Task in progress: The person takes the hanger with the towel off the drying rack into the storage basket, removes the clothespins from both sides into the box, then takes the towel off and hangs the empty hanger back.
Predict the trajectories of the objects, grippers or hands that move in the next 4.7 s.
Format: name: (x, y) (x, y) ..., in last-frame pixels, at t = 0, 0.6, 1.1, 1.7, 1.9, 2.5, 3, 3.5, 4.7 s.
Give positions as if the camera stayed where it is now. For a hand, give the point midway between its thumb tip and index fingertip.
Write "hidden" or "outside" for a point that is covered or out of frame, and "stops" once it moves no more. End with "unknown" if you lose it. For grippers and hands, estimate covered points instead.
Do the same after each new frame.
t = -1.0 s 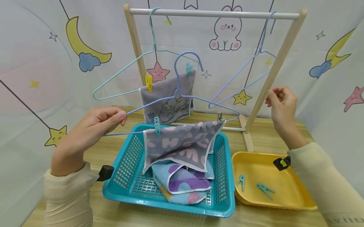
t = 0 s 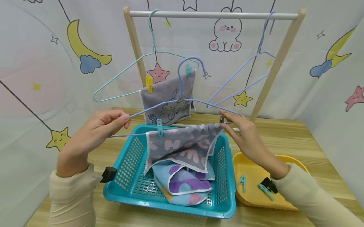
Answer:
blue wire hanger: (181, 98) (178, 98) (178, 100) (178, 100) (179, 100) (180, 100) (182, 101) (183, 103) (187, 107)
gray towel with pink pattern: (183, 146) (182, 146) (182, 147) (182, 146) (181, 146) (182, 146) (181, 148) (180, 151) (176, 153)
gray clothespin: (222, 119) (220, 123) (226, 122) (250, 149) (242, 168) stops
teal clothespin: (160, 127) (158, 130) (158, 130) (158, 130) (159, 130) (158, 130) (160, 132) (162, 133) (163, 134)
left hand: (125, 124) (123, 125) (123, 126) (123, 125) (123, 125) (124, 125) (126, 125) (127, 127) (130, 129)
right hand: (217, 120) (218, 125) (223, 125) (245, 143) (249, 146) (230, 141) (204, 134) (170, 131) (160, 128)

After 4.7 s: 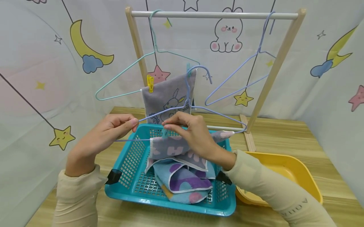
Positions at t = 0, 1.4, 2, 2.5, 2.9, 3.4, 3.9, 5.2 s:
blue wire hanger: (188, 106) hidden (188, 104) (187, 104) (187, 104) (183, 101) (182, 99) (175, 98)
gray towel with pink pattern: (178, 151) hidden (184, 148) (182, 149) (182, 150) (183, 149) (184, 143) (190, 129)
teal clothespin: (166, 132) (249, 154) (254, 182) stops
right hand: (163, 126) (248, 139) (222, 134) (196, 133) (195, 135) (194, 131) (194, 117) (210, 83)

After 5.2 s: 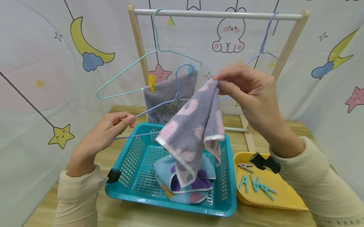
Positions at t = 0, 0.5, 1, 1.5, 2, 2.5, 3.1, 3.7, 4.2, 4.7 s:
blue wire hanger: (177, 98) (173, 90) (174, 90) (176, 89) (179, 86) (185, 73) (201, 48) (216, 39) (218, 51) (219, 52)
gray towel with pink pattern: (193, 129) (190, 166) stops
left hand: (131, 123) (127, 119) (129, 118) (131, 117) (136, 114) (142, 104) (159, 82) (177, 72) (182, 79) (182, 81)
right hand: (214, 83) (203, 114) (217, 120) (244, 118) (266, 100) (266, 81) (263, 79) stops

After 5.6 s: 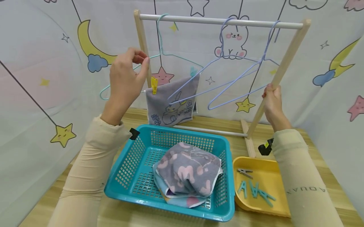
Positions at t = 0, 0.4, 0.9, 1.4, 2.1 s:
left hand: (145, 59) (134, 66) (136, 79) (135, 79) unknown

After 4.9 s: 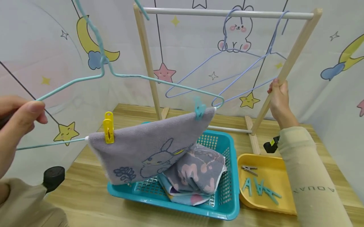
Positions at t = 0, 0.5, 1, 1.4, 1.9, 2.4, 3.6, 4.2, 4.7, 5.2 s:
mint green wire hanger: hidden (155, 77) (172, 80) (181, 94) (186, 103) (188, 106) (185, 100) (180, 97) (183, 99) (182, 101)
gray rabbit towel: hidden (175, 154) (191, 155) (194, 159) stops
translucent turquoise clothespin: hidden (226, 113) (238, 113) (236, 121) (234, 125) (235, 126) (230, 119) (229, 123) (231, 127) (232, 127)
yellow clothespin: hidden (147, 125) (163, 123) (168, 129) (172, 133) (174, 134) (172, 131) (170, 133) stops
right hand: (269, 80) (270, 80) (269, 81) (269, 81) (268, 80) (273, 81) (231, 124) (228, 122) (231, 125) (239, 122)

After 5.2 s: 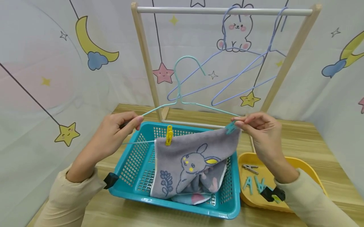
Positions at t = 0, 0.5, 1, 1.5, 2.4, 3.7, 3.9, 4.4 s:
mint green wire hanger: (179, 101) (180, 102) (181, 102) (182, 103) (184, 105) stops
translucent turquoise clothespin: (231, 127) (247, 132) (256, 145) (252, 184) hidden hidden hidden hidden
yellow clothespin: (169, 136) (170, 133) (170, 134) (171, 134) (172, 135) (173, 140) (175, 135) (186, 133)
right hand: (238, 122) (247, 129) (258, 138) (242, 136) (177, 129) (172, 134) (175, 131) (185, 131)

